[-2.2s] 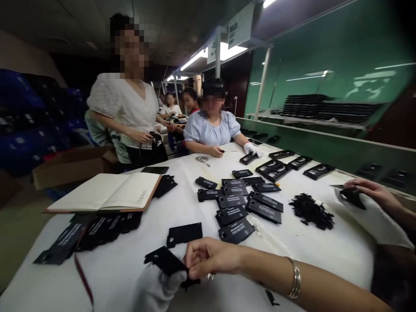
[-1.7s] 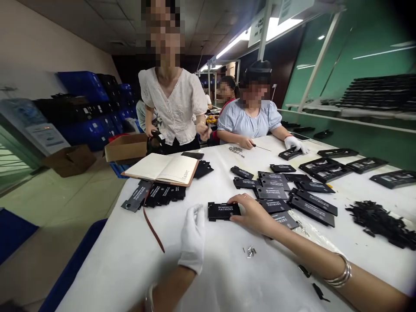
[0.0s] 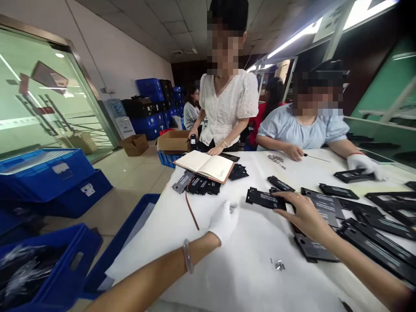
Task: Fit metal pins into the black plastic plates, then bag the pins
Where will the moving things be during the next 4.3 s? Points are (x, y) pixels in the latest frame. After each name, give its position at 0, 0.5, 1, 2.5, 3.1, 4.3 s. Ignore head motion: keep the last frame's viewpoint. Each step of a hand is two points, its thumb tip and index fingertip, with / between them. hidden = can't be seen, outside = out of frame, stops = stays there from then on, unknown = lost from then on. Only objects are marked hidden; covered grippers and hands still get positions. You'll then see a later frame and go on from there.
black plastic plate with white print: (266, 199) (294, 178) (289, 178) stops
black plastic plate: (265, 203) (293, 180) (292, 182) hidden hidden hidden
black plastic plate: hidden hidden (218, 189) hidden (232, 221) (223, 214)
left hand: (238, 211)/(238, 208) (246, 297)/(254, 277) (273, 291)/(268, 285) unknown
right hand: (276, 209)/(275, 195) (301, 181)/(303, 176) (226, 193)/(224, 189) (240, 205)/(239, 209) (293, 254)/(288, 261) (234, 217)/(237, 219)

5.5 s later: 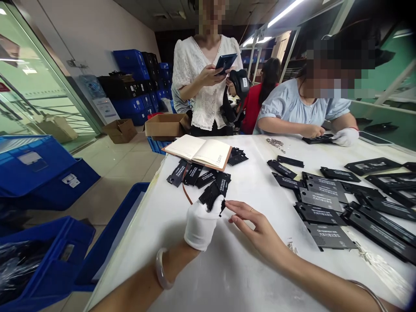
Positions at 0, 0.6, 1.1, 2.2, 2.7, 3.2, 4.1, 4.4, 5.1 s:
black plastic plate: (213, 198) (212, 197) (215, 200) (233, 247) stops
black plastic plate with white print: (222, 183) (222, 183) (222, 183) (222, 183) (225, 177) (227, 194) (231, 203) (237, 207) (216, 193)
left hand: (219, 197)/(220, 194) (218, 196)/(217, 193) (223, 198)/(222, 199) (230, 201)/(217, 194) (232, 176)/(224, 172) (228, 195)/(221, 197) (234, 208)/(234, 208) (234, 215)/(237, 214) (222, 199)/(217, 194)
right hand: (233, 216)/(223, 205) (234, 215)/(224, 223) (235, 213)/(230, 208) (271, 211)/(272, 212) (305, 238)/(295, 242) (288, 230)/(282, 234) (242, 209)/(242, 211) (242, 209)/(244, 212) (240, 215)/(231, 201)

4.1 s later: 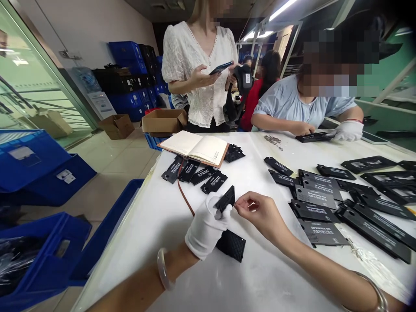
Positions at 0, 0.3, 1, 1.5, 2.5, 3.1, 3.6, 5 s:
black plastic plate: (229, 244) (229, 244) (229, 244) (229, 244) (229, 244) (229, 244) (233, 228) (300, 158)
black plastic plate with white print: (225, 200) (231, 204) (210, 190) (208, 188) (227, 203) (221, 239) (233, 223) (300, 156)
left hand: (228, 205)/(228, 205) (227, 212)/(231, 211) (215, 196)/(211, 191) (212, 193)/(207, 184) (228, 200)/(226, 191) (220, 200)/(222, 201) (219, 199)/(220, 202) (218, 198)/(219, 200)
right hand: (236, 206)/(236, 208) (236, 206)/(238, 209) (234, 213)/(224, 198) (232, 214)/(221, 198) (242, 227)/(242, 211) (232, 259)/(226, 231) (240, 237)/(231, 213) (216, 184)/(208, 184)

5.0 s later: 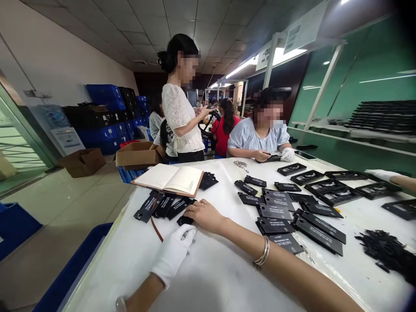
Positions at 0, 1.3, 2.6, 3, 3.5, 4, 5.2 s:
black plastic plate: (186, 220) (199, 250) (198, 252) (199, 249) (199, 249) (192, 240) (195, 249)
left hand: (194, 231)/(196, 233) (213, 253)/(217, 245) (212, 257)/(214, 247) (213, 255)/(216, 247) (214, 257)/(217, 248) (201, 237)/(205, 232) (203, 247)/(212, 246)
right hand: (192, 216)/(185, 217) (212, 247)/(213, 244) (241, 265)/(234, 259) (247, 243)/(244, 254) (253, 252)/(252, 254) (218, 245)/(216, 247) (212, 249)/(212, 249)

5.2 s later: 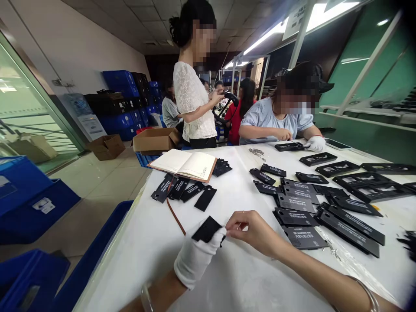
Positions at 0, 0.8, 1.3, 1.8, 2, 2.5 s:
black plastic plate: (208, 231) (197, 221) (198, 220) (227, 230) (230, 266) (230, 265)
black plastic plate: (205, 198) (205, 198) (205, 198) (205, 198) (205, 198) (212, 207)
left hand: (217, 230)/(225, 229) (205, 218)/(210, 212) (206, 217)/(213, 213) (182, 200)/(197, 202) (204, 211)/(206, 199) (210, 222)/(211, 222)
right hand: (226, 232)/(225, 233) (225, 233)/(213, 228) (226, 227)/(217, 223) (241, 229)/(243, 233) (243, 248)/(243, 255) (274, 246)/(271, 253)

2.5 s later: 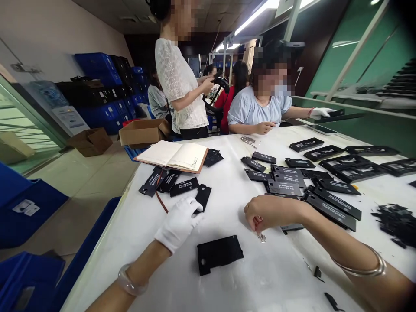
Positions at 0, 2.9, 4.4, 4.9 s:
black plastic plate: (202, 198) (191, 216) (188, 226) (187, 225)
left hand: (201, 213)/(201, 213) (208, 215)/(212, 212) (203, 216)/(208, 212) (196, 221)/(202, 214)
right hand: (262, 231)/(259, 238) (215, 215)/(215, 211) (218, 218)/(206, 215) (220, 219)/(209, 214)

